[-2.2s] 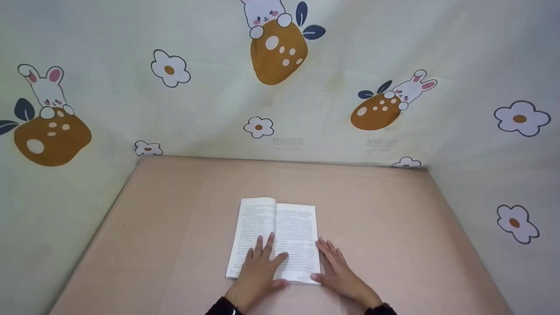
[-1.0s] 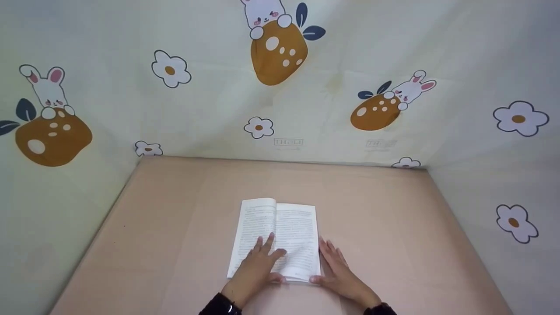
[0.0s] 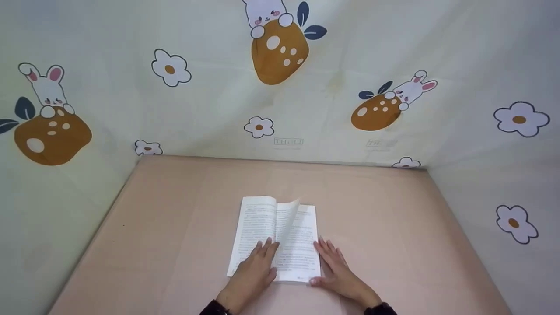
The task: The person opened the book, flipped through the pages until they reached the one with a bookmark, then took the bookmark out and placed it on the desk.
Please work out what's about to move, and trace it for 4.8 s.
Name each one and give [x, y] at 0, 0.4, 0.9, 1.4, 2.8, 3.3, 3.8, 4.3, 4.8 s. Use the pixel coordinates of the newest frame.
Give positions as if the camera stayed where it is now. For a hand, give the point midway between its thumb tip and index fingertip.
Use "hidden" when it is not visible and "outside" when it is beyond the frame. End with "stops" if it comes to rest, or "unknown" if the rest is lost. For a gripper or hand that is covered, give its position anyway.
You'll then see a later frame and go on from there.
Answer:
left hand: [273, 258] [265, 252] [252, 254] [242, 258] [260, 253] [264, 250] [274, 250] [280, 260] [287, 269]

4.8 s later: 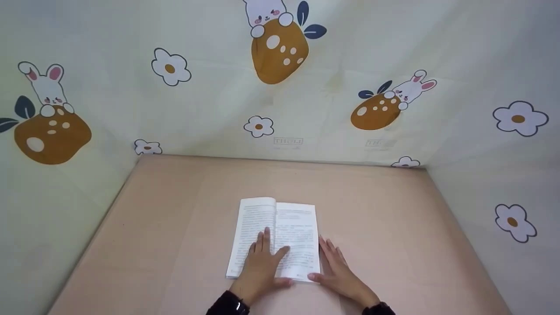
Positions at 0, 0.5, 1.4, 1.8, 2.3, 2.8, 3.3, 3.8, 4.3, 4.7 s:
left hand: [287, 268] [283, 268] [272, 253] [268, 251] [260, 251] [246, 259] [243, 254] [244, 251] [247, 249] [264, 258]

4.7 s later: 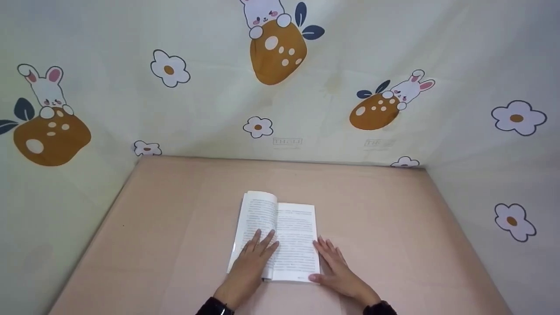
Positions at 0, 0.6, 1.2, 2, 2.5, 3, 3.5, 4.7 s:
left hand: [263, 258] [271, 257] [278, 267] [284, 270] [282, 269] [276, 263] [266, 255] [245, 253]

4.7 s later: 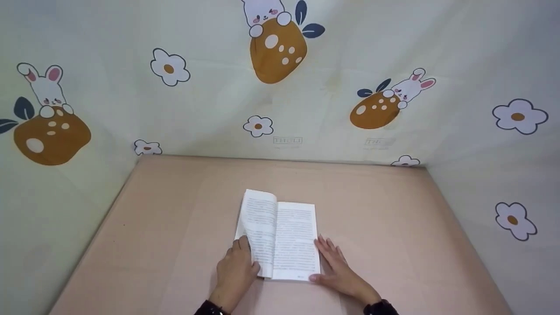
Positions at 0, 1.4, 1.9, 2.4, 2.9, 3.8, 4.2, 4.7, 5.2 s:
left hand: [246, 252] [268, 262] [277, 263] [279, 269] [283, 270] [282, 270] [281, 268] stops

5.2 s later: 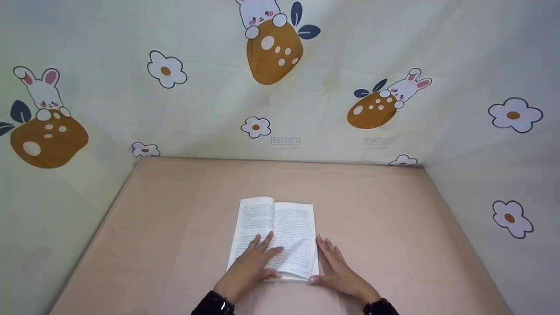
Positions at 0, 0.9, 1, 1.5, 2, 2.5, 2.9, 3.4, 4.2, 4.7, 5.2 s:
left hand: [278, 266] [277, 265] [277, 264] [272, 258] [262, 246] [253, 247] [248, 248] [242, 252] [246, 244] [264, 257] [263, 257]

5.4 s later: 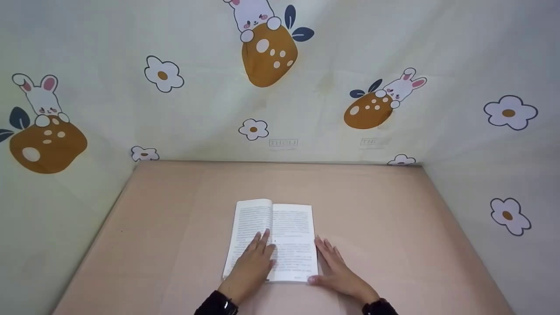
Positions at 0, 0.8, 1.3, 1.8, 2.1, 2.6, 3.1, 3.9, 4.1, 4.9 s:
left hand: [269, 257] [277, 267] stops

